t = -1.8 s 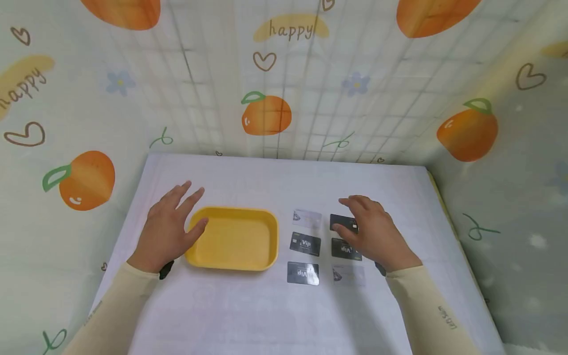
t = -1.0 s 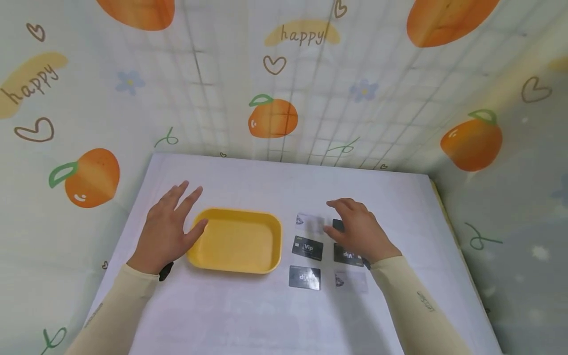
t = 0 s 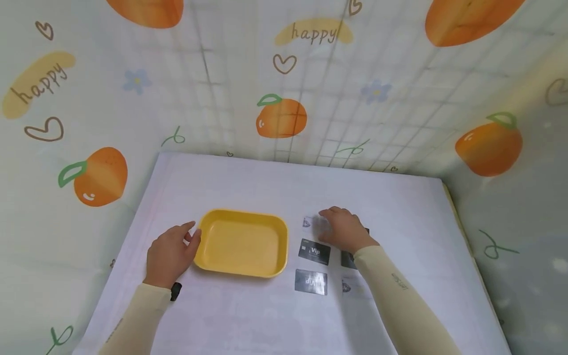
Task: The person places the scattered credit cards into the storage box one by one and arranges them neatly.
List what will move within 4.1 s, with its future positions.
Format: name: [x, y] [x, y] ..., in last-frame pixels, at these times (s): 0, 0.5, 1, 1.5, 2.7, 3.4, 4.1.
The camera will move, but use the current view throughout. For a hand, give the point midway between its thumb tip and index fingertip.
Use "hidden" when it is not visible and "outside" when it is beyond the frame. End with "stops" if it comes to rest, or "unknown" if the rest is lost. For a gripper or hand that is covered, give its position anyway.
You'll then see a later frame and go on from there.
pale lilac card: [316, 224] [316, 224] [314, 226] [312, 228] [300, 212] [230, 230] [220, 233]
right hand: [336, 224] [337, 227] [336, 227] [335, 227] [319, 215] [254, 226] [245, 232]

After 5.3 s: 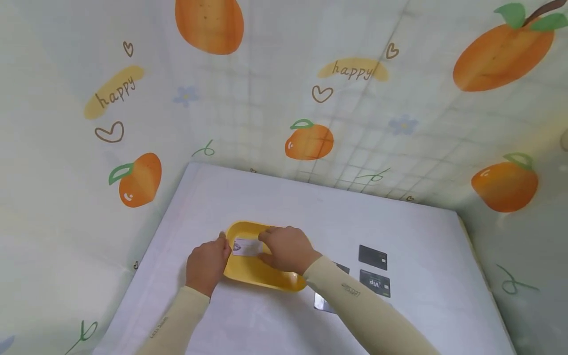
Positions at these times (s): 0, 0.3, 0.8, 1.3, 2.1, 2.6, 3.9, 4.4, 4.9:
black VIP card: [342, 268] [342, 268] [342, 268] [342, 268] [336, 270] [335, 270] [337, 268] [329, 244] [297, 236]
right hand: [280, 247] [300, 247] [355, 253] [362, 271] [355, 272] [354, 274] [355, 271] [350, 246] [319, 237]

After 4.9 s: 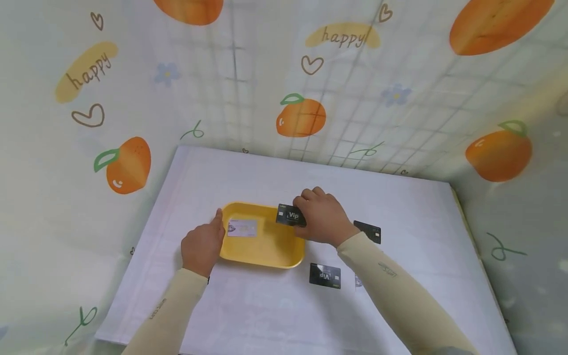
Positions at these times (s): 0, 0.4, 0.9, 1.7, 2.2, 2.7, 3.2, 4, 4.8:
black VIP card: [292, 216] [277, 223] [272, 229] [274, 229] [275, 230] stops
right hand: [314, 216] [299, 223] [294, 228] [296, 230] [297, 232] [298, 233] [333, 225] [357, 265] [352, 273]

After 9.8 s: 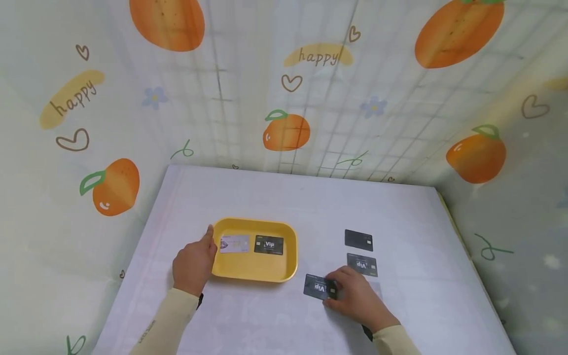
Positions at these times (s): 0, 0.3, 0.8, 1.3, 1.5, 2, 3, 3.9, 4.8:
black VIP card: [320, 288] [322, 288] [324, 284] [320, 286] [314, 286] [297, 281] [269, 259] [242, 256] [231, 257]
right hand: [340, 287] [341, 287] [344, 284] [341, 286] [336, 286] [318, 279] [290, 254] [266, 251] [253, 251]

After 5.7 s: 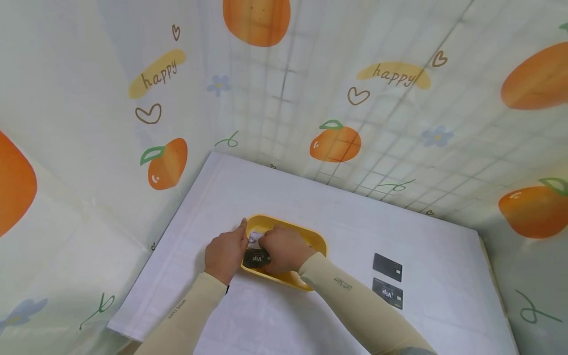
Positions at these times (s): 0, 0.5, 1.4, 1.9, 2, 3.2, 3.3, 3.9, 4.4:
right hand: [282, 257] [280, 259] [281, 261] [282, 262] [283, 262] [335, 255] [344, 259] [388, 297] [405, 318]

